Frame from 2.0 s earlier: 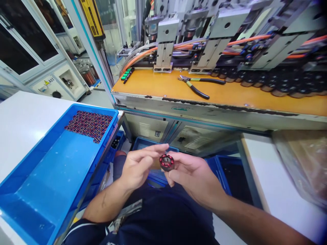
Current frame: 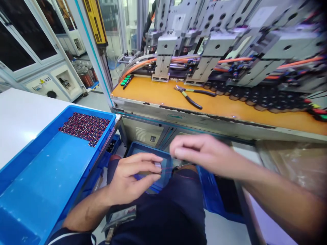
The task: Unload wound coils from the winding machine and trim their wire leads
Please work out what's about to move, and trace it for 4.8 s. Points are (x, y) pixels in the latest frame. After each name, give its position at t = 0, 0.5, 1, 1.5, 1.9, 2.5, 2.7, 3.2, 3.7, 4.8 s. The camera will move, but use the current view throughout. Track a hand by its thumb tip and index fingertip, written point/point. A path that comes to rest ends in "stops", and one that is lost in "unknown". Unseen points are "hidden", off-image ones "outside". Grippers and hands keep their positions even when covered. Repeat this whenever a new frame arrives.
red wire-wound coil: (157, 165) (143, 154) (149, 153) (151, 156) (152, 157) (153, 161) (152, 162) (152, 164) (152, 164) (85, 167)
black and green wire cutters: (188, 94) (189, 99) (184, 181) (175, 184) (177, 186) (182, 187) (180, 189) (180, 189) (180, 189) hidden
left hand: (158, 177)/(162, 172) (145, 163)/(147, 158) (151, 162)/(153, 157) (152, 166)/(155, 160) (153, 167)/(156, 161) (153, 172)/(142, 160) (151, 171)/(143, 161) (151, 172)/(144, 163) (150, 172)/(143, 164) (83, 168)/(86, 164)
right hand: (172, 147)/(176, 156) (180, 108)/(194, 107) (185, 197)/(178, 169) (179, 203)/(169, 170) (178, 200)/(168, 173) (189, 207)/(177, 175) (187, 210)/(175, 176) (183, 209)/(169, 177) (182, 209)/(168, 175) unknown

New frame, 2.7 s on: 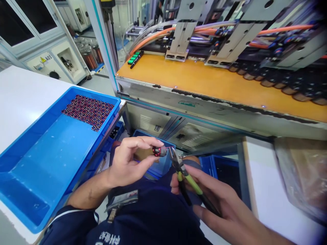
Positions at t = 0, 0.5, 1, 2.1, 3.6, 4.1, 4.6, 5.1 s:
red wire-wound coil: (159, 151) (159, 153) (158, 153) (86, 151) hidden hidden hidden hidden
black and green wire cutters: (186, 180) (185, 180) (184, 180) hidden (186, 54) stops
left hand: (156, 160)/(150, 149) (156, 161)/(151, 151) (155, 161)/(149, 152) (84, 152)/(87, 148) unknown
right hand: (192, 201)/(184, 167) (188, 200)/(177, 167) (187, 200)/(176, 166) unknown

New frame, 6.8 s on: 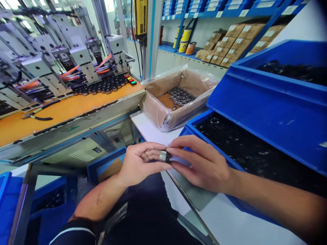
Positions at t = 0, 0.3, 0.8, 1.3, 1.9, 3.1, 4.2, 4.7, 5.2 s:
gray metal stator core: (163, 156) (164, 157) (163, 156) (161, 156) (162, 157) (169, 150) (149, 149) (138, 147) (149, 147)
black plastic end cap: (168, 157) (168, 157) (167, 156) (166, 157) (167, 159) (171, 147) (147, 149) (136, 146) (146, 146)
left hand: (173, 173)/(166, 149) (173, 173)/(168, 150) (173, 174)/(167, 149) (171, 172)/(165, 149) (171, 173)/(166, 151) (178, 167)/(172, 144) (162, 160)/(155, 141) (146, 156)/(145, 142) (158, 158)/(155, 141)
right hand: (172, 159)/(166, 152) (173, 160)/(166, 154) (172, 160)/(167, 155) (171, 159)/(165, 155) (170, 164)/(168, 156) (180, 156)/(166, 150) unknown

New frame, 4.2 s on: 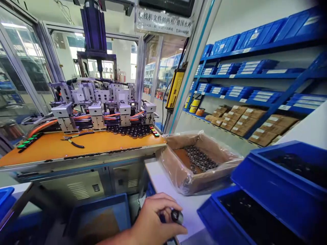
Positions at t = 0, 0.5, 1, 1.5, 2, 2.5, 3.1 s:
gray metal stator core: (177, 217) (169, 210) (183, 216) (205, 237) (208, 244) outside outside
black plastic end cap: (175, 215) (166, 209) (179, 214) (200, 235) (203, 242) outside outside
black plastic end cap: hidden hidden hidden (215, 243) outside outside (218, 241)
left hand: (197, 244)/(184, 208) (182, 230)/(175, 206) (198, 241)/(189, 211) outside/(210, 231) outside/(212, 234) outside/(226, 244) (212, 244)/(215, 225)

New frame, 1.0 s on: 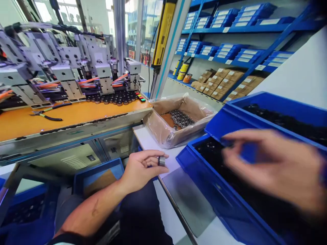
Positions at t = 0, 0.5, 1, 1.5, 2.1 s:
gray metal stator core: (161, 161) (177, 171) (179, 174) (184, 178) (186, 174)
black plastic end cap: (158, 161) (174, 170) (176, 174) (184, 181) (186, 177)
left hand: (172, 174)/(167, 157) (187, 185)/(181, 166) (188, 191)/(183, 168) (192, 191)/(192, 171) (182, 174)/(186, 162)

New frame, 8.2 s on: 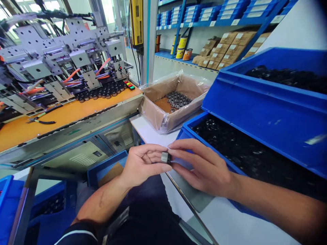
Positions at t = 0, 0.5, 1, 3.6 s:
gray metal stator core: (165, 157) (164, 157) (163, 157) (135, 148)
black plastic end cap: (170, 159) (168, 158) (168, 158) (132, 148)
left hand: (173, 173)/(167, 151) (172, 173)/(166, 150) (170, 172)/(166, 150) (143, 157)/(139, 141)

